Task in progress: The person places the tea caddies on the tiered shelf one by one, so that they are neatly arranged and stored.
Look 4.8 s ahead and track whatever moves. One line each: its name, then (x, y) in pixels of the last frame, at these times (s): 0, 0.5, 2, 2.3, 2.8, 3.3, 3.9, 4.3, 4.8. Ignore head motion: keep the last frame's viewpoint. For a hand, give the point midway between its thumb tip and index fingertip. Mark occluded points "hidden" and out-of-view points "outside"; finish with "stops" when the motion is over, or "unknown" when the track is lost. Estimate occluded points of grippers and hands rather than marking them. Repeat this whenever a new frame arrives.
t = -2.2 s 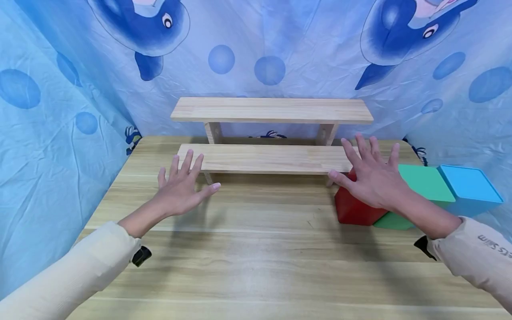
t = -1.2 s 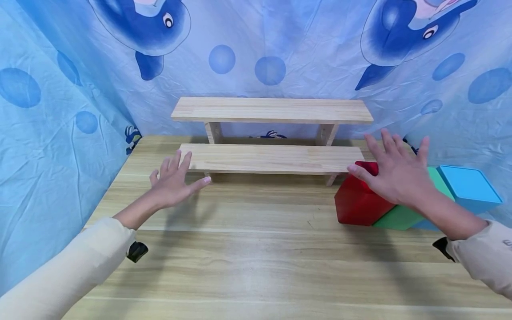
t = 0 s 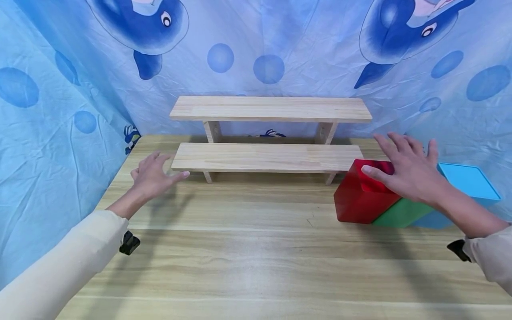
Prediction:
red tea caddy: (365, 192) (365, 192) (365, 192) (365, 192) (368, 189) (365, 188) (356, 184) (348, 185) (343, 185)
right hand: (369, 152) (373, 155) (377, 179) (376, 180) (375, 180) (372, 180) (364, 176) (357, 176) (352, 174)

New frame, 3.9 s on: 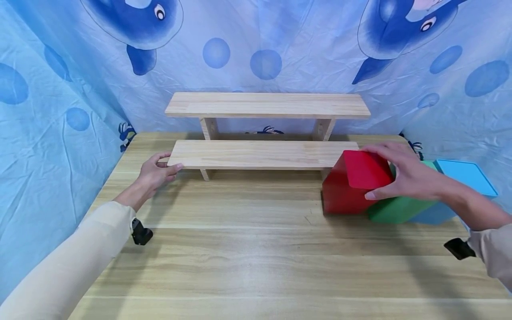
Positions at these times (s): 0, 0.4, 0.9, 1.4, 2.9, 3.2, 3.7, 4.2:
red tea caddy: (357, 182) (351, 183) (346, 182) (336, 180) (275, 143) (264, 137) (248, 128) (235, 127)
right hand: (363, 173) (355, 173) (350, 171) (338, 168) (269, 122) (259, 114) (240, 108) (226, 105)

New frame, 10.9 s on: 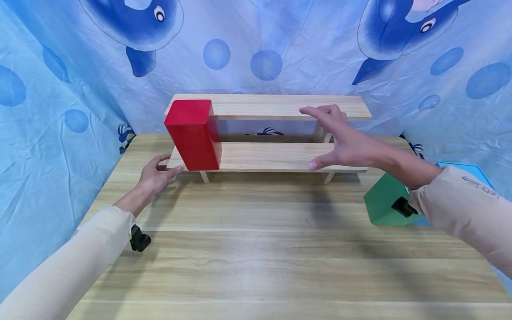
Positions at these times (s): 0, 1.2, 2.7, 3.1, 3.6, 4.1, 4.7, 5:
green tea caddy: (392, 197) (392, 197) (392, 197) (392, 197) (392, 197) (392, 197) (407, 192) (405, 190)
right hand: (299, 137) (345, 153) (391, 164) (404, 163) (417, 174) (419, 182) (416, 181) (412, 180)

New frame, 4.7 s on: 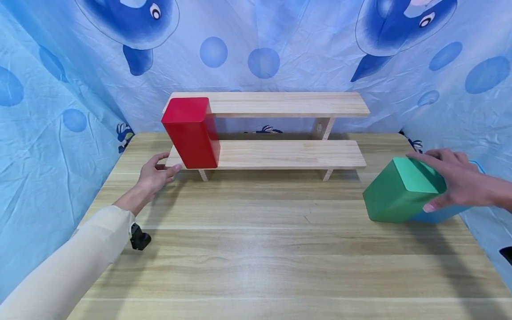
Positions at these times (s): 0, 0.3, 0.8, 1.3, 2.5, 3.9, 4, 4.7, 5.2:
green tea caddy: (402, 190) (400, 190) (398, 189) (397, 189) (378, 187) (338, 165) (334, 163) (306, 140) (285, 133)
right hand: (415, 178) (410, 178) (408, 178) (404, 177) (383, 176) (339, 149) (336, 146) (304, 119) (278, 112)

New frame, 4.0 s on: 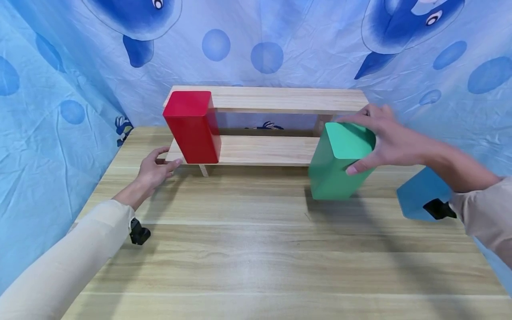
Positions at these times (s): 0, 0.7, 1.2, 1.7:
green tea caddy: (341, 162) (312, 138) (291, 130) (278, 127)
right hand: (341, 145) (309, 116) (283, 109) (266, 105)

